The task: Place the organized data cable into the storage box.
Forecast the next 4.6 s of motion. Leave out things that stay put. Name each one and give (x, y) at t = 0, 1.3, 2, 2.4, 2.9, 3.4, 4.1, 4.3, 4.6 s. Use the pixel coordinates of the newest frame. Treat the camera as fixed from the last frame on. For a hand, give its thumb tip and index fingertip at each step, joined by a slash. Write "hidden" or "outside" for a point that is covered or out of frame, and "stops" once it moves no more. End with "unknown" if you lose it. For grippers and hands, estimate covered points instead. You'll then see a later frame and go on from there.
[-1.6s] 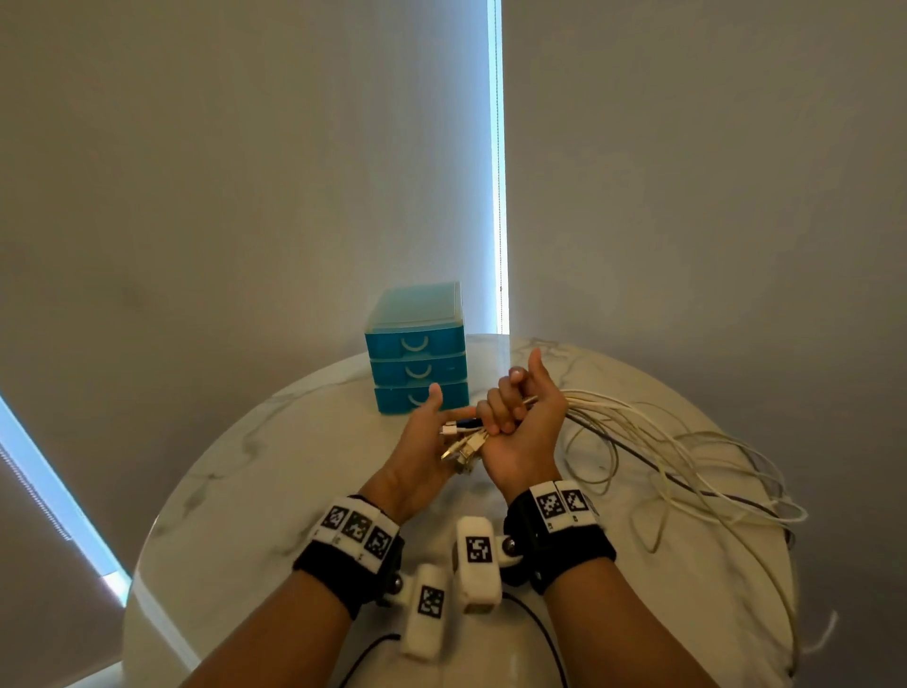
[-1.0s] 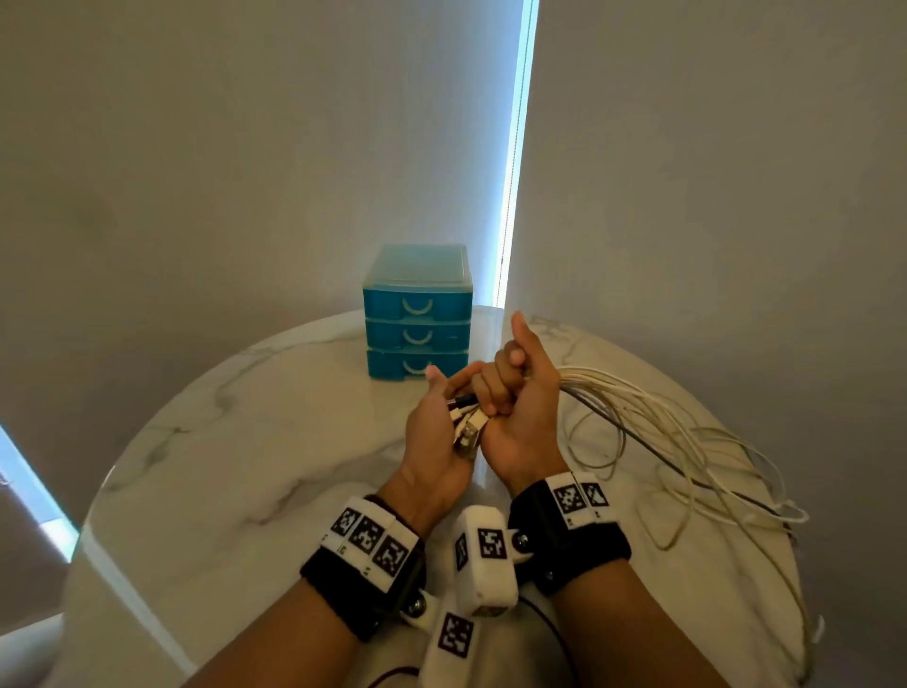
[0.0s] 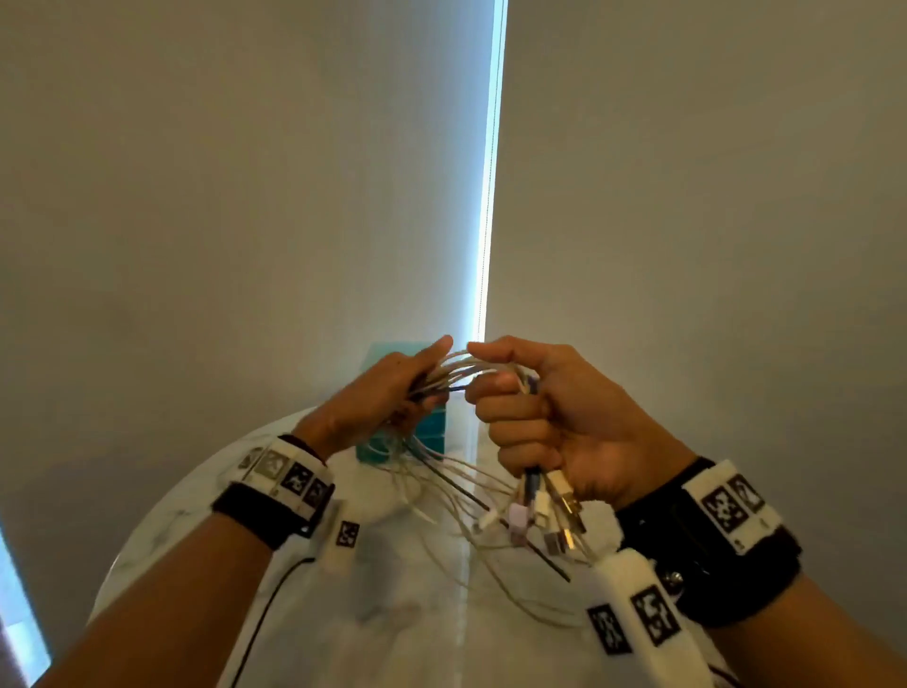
bundle of mostly white data cables: (456, 372) (459, 431) (456, 428) (483, 445) (483, 453) (476, 453) (470, 461) (473, 467) (490, 468)
left hand: (454, 350)/(437, 405) (450, 398)/(458, 410) (438, 435)/(432, 474) (453, 445)/(461, 478) (481, 442)/(490, 413) (488, 439)/(491, 423) (484, 437)/(491, 425) (489, 443)/(501, 436) (463, 508)/(432, 444)
right hand: (476, 349)/(518, 383) (490, 433)/(475, 452) (487, 415)/(460, 439) (459, 430)/(433, 457) (459, 456)/(465, 481) (427, 452)/(434, 473) (423, 462)/(422, 502) (437, 459)/(417, 480) (461, 452)/(429, 467)

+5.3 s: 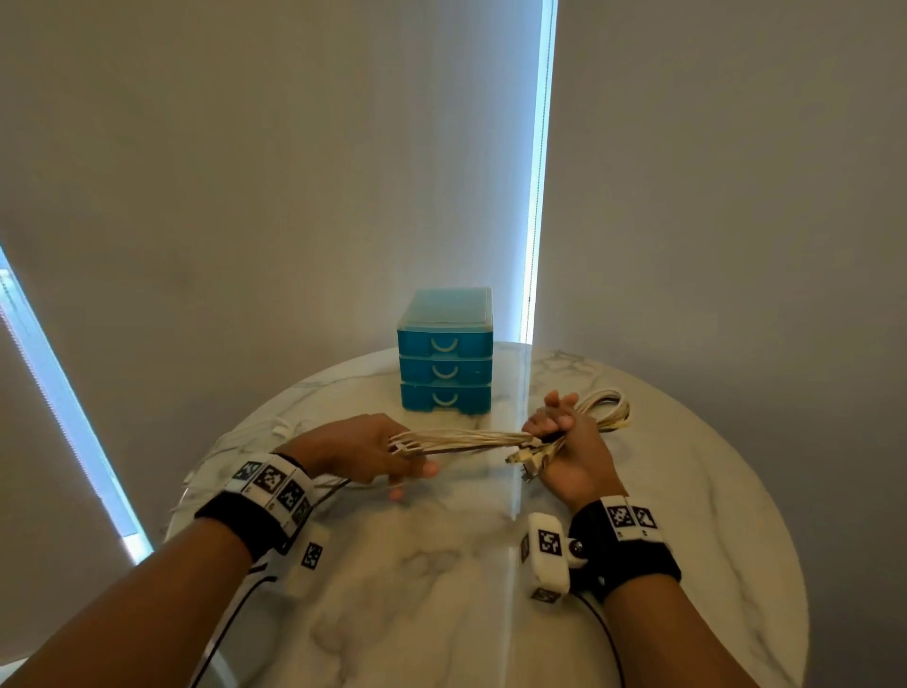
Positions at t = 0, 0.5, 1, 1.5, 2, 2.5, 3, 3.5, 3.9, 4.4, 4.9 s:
bundle of mostly white data cables: (503, 438) (465, 352) (397, 329) (425, 325) (474, 307) (475, 302) (471, 279) (487, 279) (490, 283) (487, 296) (481, 306)
left hand: (439, 466)/(420, 476) (360, 383)/(360, 375) (256, 400)/(206, 435) (193, 358)/(168, 397) (225, 336)/(215, 361) (165, 255)/(191, 256) (173, 287)/(183, 310) (189, 334)/(167, 366) (186, 348)/(152, 373) (170, 326)/(146, 360) (82, 338)/(43, 371)
right hand: (548, 399)/(553, 399) (518, 280)/(525, 294) (474, 228)/(473, 243) (520, 253)/(524, 255) (625, 242)/(612, 236) (646, 276)/(632, 268) (659, 213)/(636, 216) (686, 166)/(660, 174) (713, 119)/(676, 165) (703, 171)/(693, 210) (713, 192)/(716, 228)

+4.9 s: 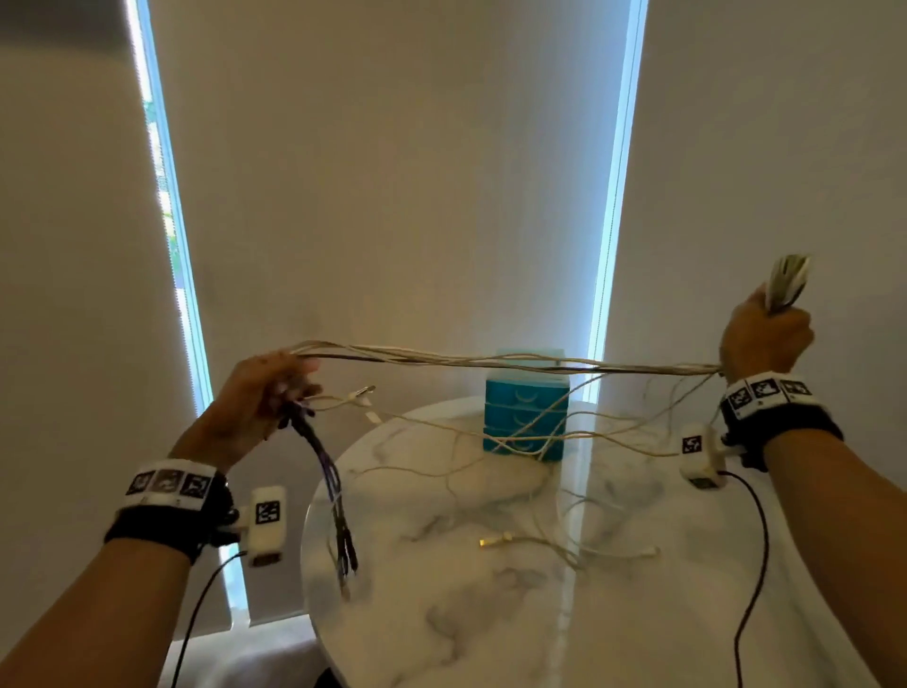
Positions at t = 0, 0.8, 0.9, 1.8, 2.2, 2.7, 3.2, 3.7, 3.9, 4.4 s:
bundle of mostly white data cables: (581, 366) (659, 351) (646, 337) (599, 307) (522, 380) (596, 463) (613, 488) (656, 430) (640, 431) (558, 484)
left hand: (324, 369)/(293, 388) (386, 423)/(380, 437) (447, 367)/(429, 405) (441, 315)/(408, 378) (383, 359)/(356, 378) (590, 423)/(581, 480) (598, 469)/(574, 513) (598, 489)/(559, 510) (586, 490)/(562, 486) (557, 487)/(550, 489)
right hand: (770, 289)/(775, 316) (709, 275)/(692, 270) (679, 270)/(670, 254) (653, 236)/(658, 241) (552, 309)/(545, 328) (625, 402)/(618, 428) (635, 422)/(625, 447) (643, 424)/(634, 442) (617, 412)/(632, 445) (524, 485)/(542, 518)

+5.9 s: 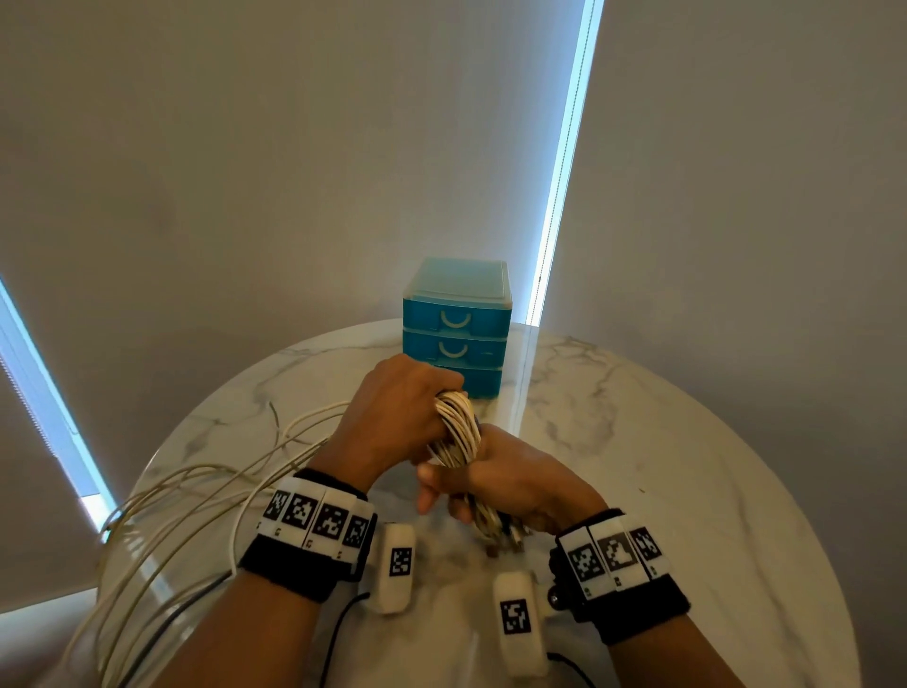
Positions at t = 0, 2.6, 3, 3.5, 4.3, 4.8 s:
bundle of mostly white data cables: (458, 437) (696, 347) (631, 220) (515, 360) (582, 355) (606, 382)
left hand: (466, 400)/(451, 410) (381, 142)/(399, 195) (606, 194)/(612, 111) (532, 318)/(538, 302) (585, 391)/(561, 355) (553, 433)/(562, 417)
right hand: (418, 468)/(420, 471) (674, 310)/(649, 340) (571, 222)/(567, 256) (450, 374)/(468, 364) (585, 297)/(541, 316) (621, 319)/(591, 339)

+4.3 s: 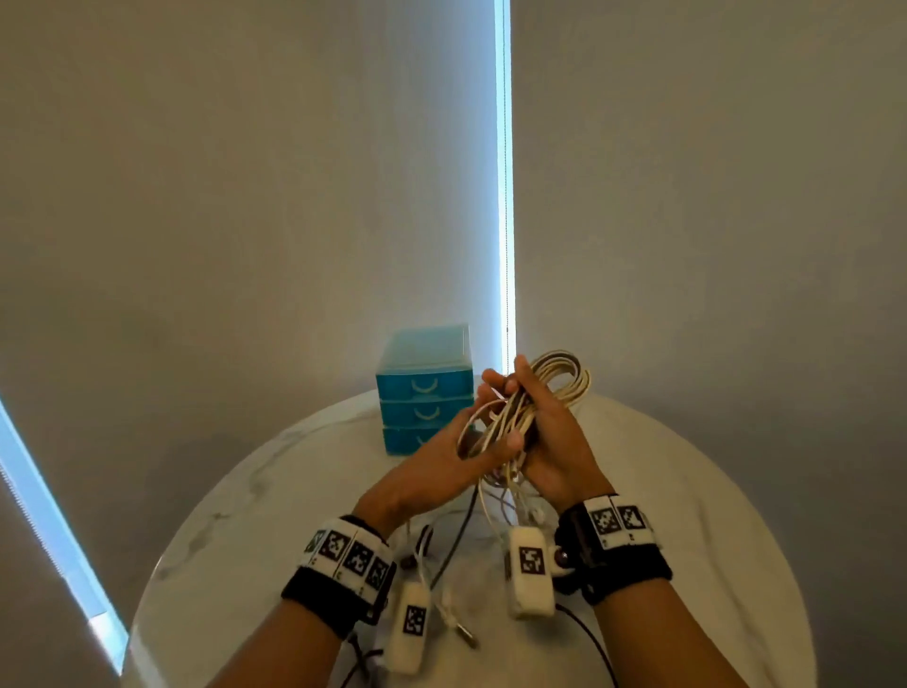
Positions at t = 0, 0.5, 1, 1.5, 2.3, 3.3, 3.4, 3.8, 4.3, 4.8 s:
bundle of mostly white data cables: (522, 407) (548, 426) (570, 436) (598, 435) (582, 431) (640, 419) (631, 411) (529, 434) (483, 485) (502, 454)
left hand: (525, 438)/(510, 408) (510, 479)/(519, 462) (477, 435)/(512, 485) (431, 412)/(446, 420) (572, 493)/(555, 419) (507, 447)/(517, 478) (516, 470)/(515, 486) (492, 458)/(487, 467) (470, 446)/(474, 453) (462, 490)/(458, 460)
right hand: (515, 358)/(482, 380) (551, 371)/(529, 391) (591, 379)/(582, 402) (619, 370)/(612, 393) (600, 351)/(585, 382) (636, 375)/(614, 403) (630, 365)/(604, 400) (491, 416)/(530, 464) (435, 523)/(441, 500) (500, 489)/(506, 497)

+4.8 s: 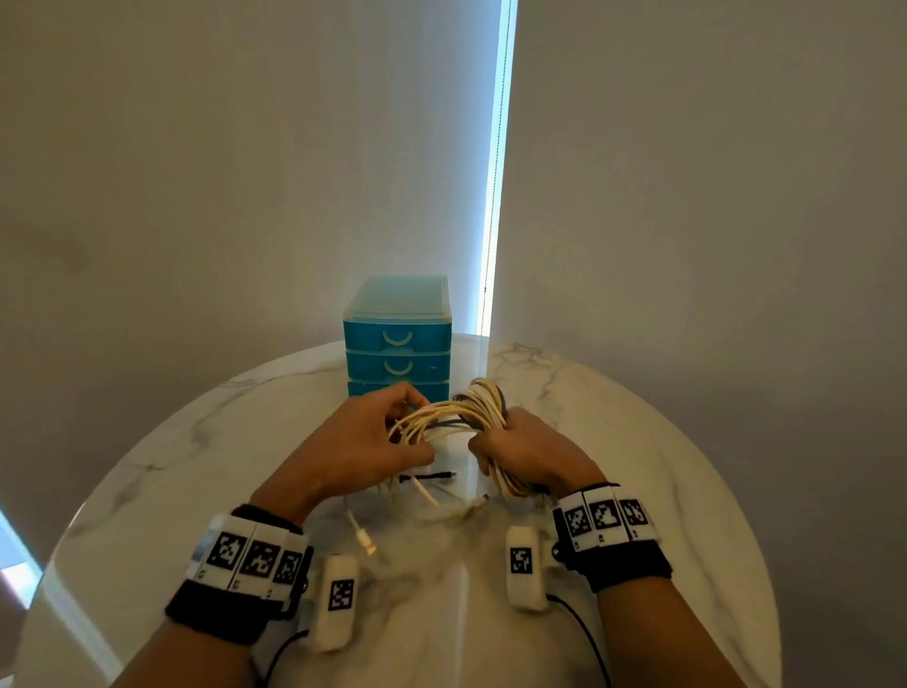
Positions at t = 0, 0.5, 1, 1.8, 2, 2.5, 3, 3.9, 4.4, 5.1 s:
bundle of mostly white data cables: (482, 414) (551, 372) (539, 403) (560, 390) (575, 403) (575, 409) (576, 410) (556, 403) (554, 382) (515, 407)
left hand: (436, 451)/(434, 417) (446, 435)/(465, 443) (403, 394)/(401, 452) (394, 371)/(468, 399) (398, 392)/(439, 425) (402, 369)/(473, 401) (429, 447)/(457, 414) (416, 388)/(382, 451) (457, 331)/(446, 332) (461, 366)/(447, 397)
right hand: (476, 451)/(482, 460) (540, 398)/(524, 401) (517, 419)/(521, 408) (552, 391)/(560, 383) (573, 379)/(571, 382) (553, 371)/(560, 379) (564, 374)/(555, 372) (559, 360)/(527, 368) (547, 366)/(519, 361) (493, 442)/(474, 434)

